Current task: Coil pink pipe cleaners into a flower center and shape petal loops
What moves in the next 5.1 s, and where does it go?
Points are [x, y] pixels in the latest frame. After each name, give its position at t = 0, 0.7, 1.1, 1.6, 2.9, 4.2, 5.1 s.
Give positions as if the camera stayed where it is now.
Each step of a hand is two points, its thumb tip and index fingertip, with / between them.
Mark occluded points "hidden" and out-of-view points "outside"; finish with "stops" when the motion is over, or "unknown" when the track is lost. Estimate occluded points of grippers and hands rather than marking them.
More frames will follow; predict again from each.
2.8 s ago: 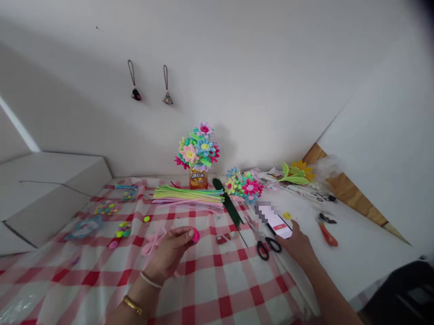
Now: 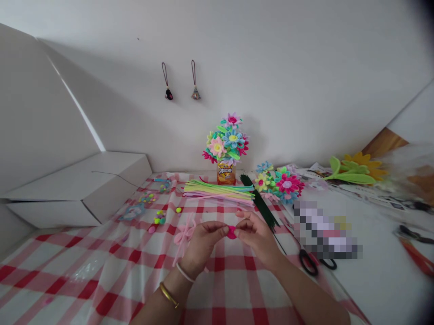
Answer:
hot pink pipe cleaner coil: [231, 232] [233, 232] [233, 235] [231, 226] [209, 230] [209, 234] [225, 237]
light pink pipe cleaner petal loops: [184, 235] [184, 235] [184, 235] [184, 235] [190, 241] [192, 245] [179, 236]
left hand: [230, 228]/[232, 230] [229, 229]/[231, 231] [231, 232]/[234, 236] [228, 226]/[229, 227] [188, 239]/[180, 239] [195, 226]/[187, 236] [217, 244]/[220, 237]
right hand: [236, 229]/[237, 217] [236, 229]/[241, 214] [235, 230]/[241, 215] [237, 228]/[241, 212] [217, 226]/[216, 212] [216, 236]/[207, 229] [229, 233]/[224, 217]

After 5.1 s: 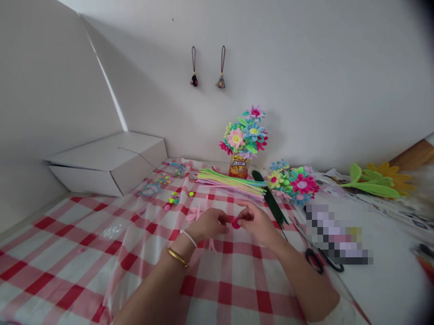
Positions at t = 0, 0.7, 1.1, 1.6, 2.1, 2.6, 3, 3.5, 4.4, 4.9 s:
hot pink pipe cleaner coil: [236, 223] [245, 218] [247, 216] [246, 219] [248, 219] [247, 214] [246, 216] [243, 215] [247, 221] [243, 229]
left hand: [228, 229]/[231, 223] [243, 220]/[246, 216] [244, 222]/[243, 218] [242, 224]/[242, 218] [242, 221]/[245, 217] [244, 219]/[244, 220] [244, 220]/[242, 220] [242, 216]/[241, 215] [244, 223]/[245, 221] [238, 225]/[241, 227]
right hand: [240, 221]/[237, 205] [251, 224]/[254, 203] [252, 220]/[257, 200] [253, 221]/[258, 200] [253, 225]/[262, 202] [254, 225]/[255, 212] [254, 215]/[253, 209] [248, 220]/[248, 215] [251, 225]/[250, 220] [249, 226]/[246, 222]

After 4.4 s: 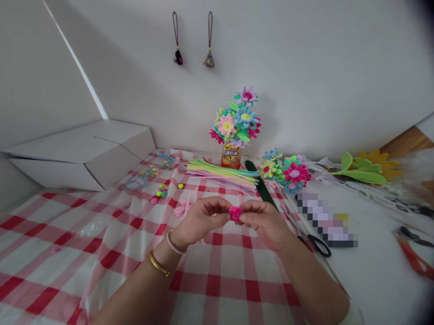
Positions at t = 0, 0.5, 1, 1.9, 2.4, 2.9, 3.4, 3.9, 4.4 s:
hot pink pipe cleaner coil: [235, 213] [232, 222] [230, 224] [232, 214] [232, 217] [234, 215] [236, 211] [231, 211] [233, 218]
left hand: [232, 216]/[233, 213] [226, 218]/[230, 220] [228, 218]/[229, 221] [231, 216]/[233, 213] [229, 216]/[235, 213] [229, 216]/[234, 212] [231, 215]/[234, 211] [226, 211]/[234, 211] [230, 216]/[235, 218]
right hand: [240, 217]/[238, 212] [237, 219]/[235, 214] [237, 219]/[234, 224] [243, 218]/[238, 217] [241, 219]/[238, 221] [242, 220]/[239, 220] [244, 216]/[242, 214] [239, 213]/[235, 212] [238, 217]/[238, 217]

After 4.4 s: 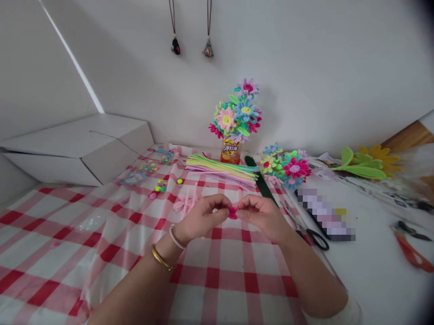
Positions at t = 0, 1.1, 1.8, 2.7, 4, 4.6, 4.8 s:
hot pink pipe cleaner coil: [233, 212] [233, 204] [233, 204] [233, 203] [233, 201] [234, 207] [234, 207]
left hand: [229, 211]/[234, 212] [231, 203]/[230, 204] [232, 208]/[231, 205] [228, 199]/[230, 203] [230, 204]/[231, 202] [230, 210]/[229, 209] [227, 208]/[229, 207]
right hand: [237, 212]/[237, 212] [236, 209]/[235, 207] [237, 206]/[236, 205] [243, 208]/[234, 206] [238, 204]/[237, 199] [238, 206]/[237, 202] [238, 207]/[237, 204]

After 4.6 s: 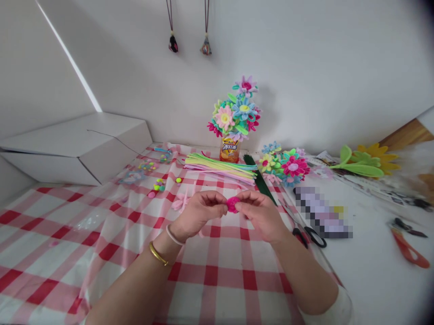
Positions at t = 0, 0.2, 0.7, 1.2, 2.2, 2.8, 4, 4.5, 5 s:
hot pink pipe cleaner coil: [233, 205] [232, 205] [231, 207] [231, 207] [232, 207] [232, 199] [231, 195] stops
left hand: [228, 208]/[228, 207] [225, 207]/[227, 206] [228, 210]/[229, 209] [229, 204]/[229, 205] [232, 204]/[231, 205] [233, 203]/[231, 205] [229, 198]/[231, 200] [229, 197]/[229, 203] [230, 201]/[230, 202]
right hand: [236, 204]/[235, 200] [236, 205]/[235, 202] [235, 207]/[234, 203] [237, 208]/[236, 205] [236, 201]/[234, 203] [237, 199]/[234, 199] [241, 199]/[237, 187] [235, 199]/[232, 198] [236, 200]/[233, 201]

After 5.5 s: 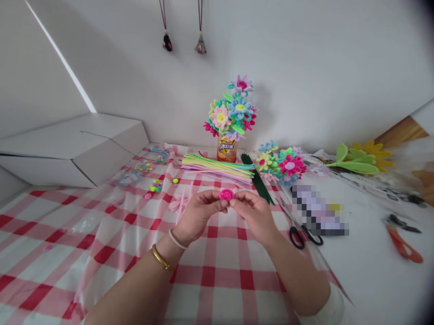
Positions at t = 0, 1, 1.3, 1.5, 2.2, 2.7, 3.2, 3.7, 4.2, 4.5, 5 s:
hot pink pipe cleaner coil: [227, 195] [227, 204] [228, 200] [228, 202] [226, 202] [229, 197] [229, 199] [228, 199] [227, 197] [228, 204] [227, 204]
left hand: [228, 203]/[229, 200] [224, 208]/[224, 205] [225, 205]/[223, 203] [225, 207]/[224, 204] [227, 209]/[223, 207] [225, 203]/[224, 200] [222, 198]/[226, 203] [225, 200]/[225, 205] [223, 197]/[223, 203] [227, 202]/[227, 208] [228, 208]/[226, 211]
right hand: [232, 200]/[232, 203] [230, 210]/[232, 209] [232, 207]/[235, 207] [232, 207]/[236, 208] [231, 204]/[230, 204] [233, 199]/[233, 197] [239, 204]/[231, 202] [231, 202]/[229, 203] stops

